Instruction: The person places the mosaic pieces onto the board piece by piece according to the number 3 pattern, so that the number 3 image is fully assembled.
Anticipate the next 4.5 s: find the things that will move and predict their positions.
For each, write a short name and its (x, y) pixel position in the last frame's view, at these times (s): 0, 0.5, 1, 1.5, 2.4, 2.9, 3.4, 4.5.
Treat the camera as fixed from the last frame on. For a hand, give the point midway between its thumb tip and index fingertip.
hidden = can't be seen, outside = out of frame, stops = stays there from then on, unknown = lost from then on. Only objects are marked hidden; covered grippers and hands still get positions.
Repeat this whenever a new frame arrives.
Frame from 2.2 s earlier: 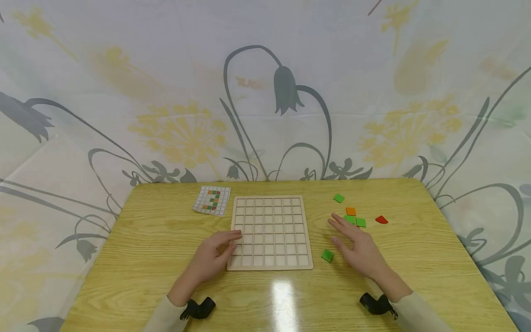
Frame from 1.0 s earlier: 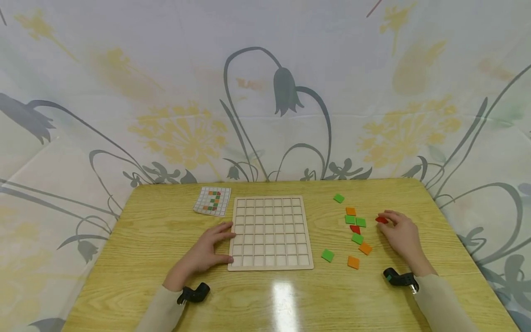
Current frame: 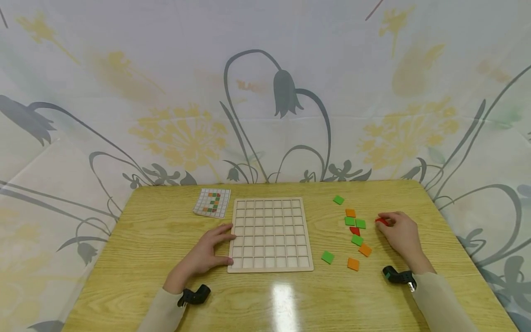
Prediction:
red quarter-circle tile: (382, 220) (361, 215) (330, 211) (300, 211) (283, 213) stops
right hand: (379, 219) (358, 214) (327, 210) (297, 212) (282, 214) stops

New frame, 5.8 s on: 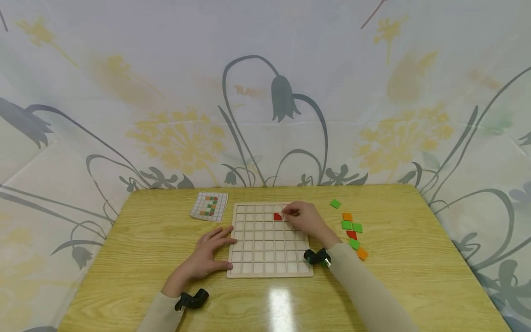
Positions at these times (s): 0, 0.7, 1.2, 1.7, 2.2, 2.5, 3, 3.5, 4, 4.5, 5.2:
green square tile: (336, 204) (335, 204) (335, 204) (335, 205) (335, 203) (333, 203) (312, 205) (290, 210) (274, 217) (270, 217) (268, 218)
right hand: (285, 214) (322, 199) (335, 202) (336, 202) (335, 201) (333, 200) (310, 204) (290, 210) (274, 217) (270, 218) (269, 218)

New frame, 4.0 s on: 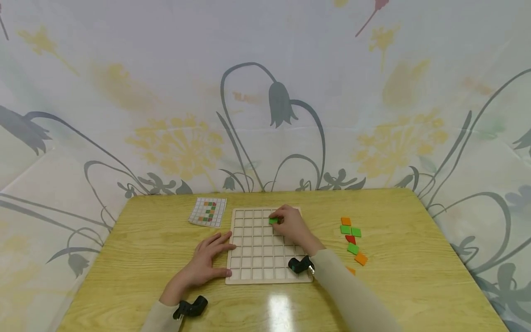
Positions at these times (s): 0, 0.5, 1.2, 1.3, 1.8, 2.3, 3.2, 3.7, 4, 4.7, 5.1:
right hand: (273, 221) (269, 222) (268, 223) (267, 223) (270, 223) (270, 223) (288, 215) (319, 213) (336, 216) (345, 223) (345, 223)

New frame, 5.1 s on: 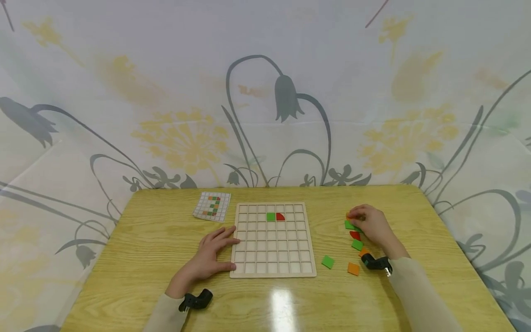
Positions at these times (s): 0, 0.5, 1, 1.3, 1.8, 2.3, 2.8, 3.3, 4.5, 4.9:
orange square tile: (349, 216) (353, 217) (354, 216) (348, 214) (331, 213) (314, 210) (293, 215) (278, 217) (263, 217) (261, 217)
right hand: (350, 219) (352, 217) (353, 216) (349, 214) (333, 211) (316, 211) (294, 215) (280, 216) (265, 217) (264, 217)

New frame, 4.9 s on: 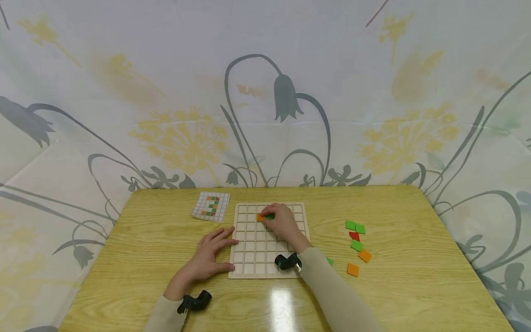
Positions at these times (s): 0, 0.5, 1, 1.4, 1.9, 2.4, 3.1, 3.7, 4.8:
right hand: (263, 218) (262, 217) (264, 216) (264, 218) (264, 218) (268, 210) (296, 214) (346, 211) (357, 226)

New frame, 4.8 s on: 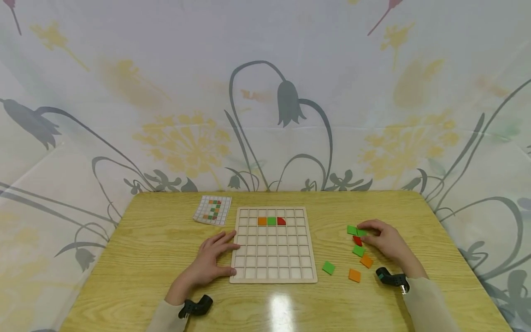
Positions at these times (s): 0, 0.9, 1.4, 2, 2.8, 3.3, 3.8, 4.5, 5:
green square tile: (362, 232) (362, 233) (365, 232) (346, 230) (314, 228) (299, 230) (290, 231) (283, 230) (284, 231)
right hand: (358, 231) (359, 231) (361, 229) (342, 228) (311, 228) (297, 230) (288, 231) stops

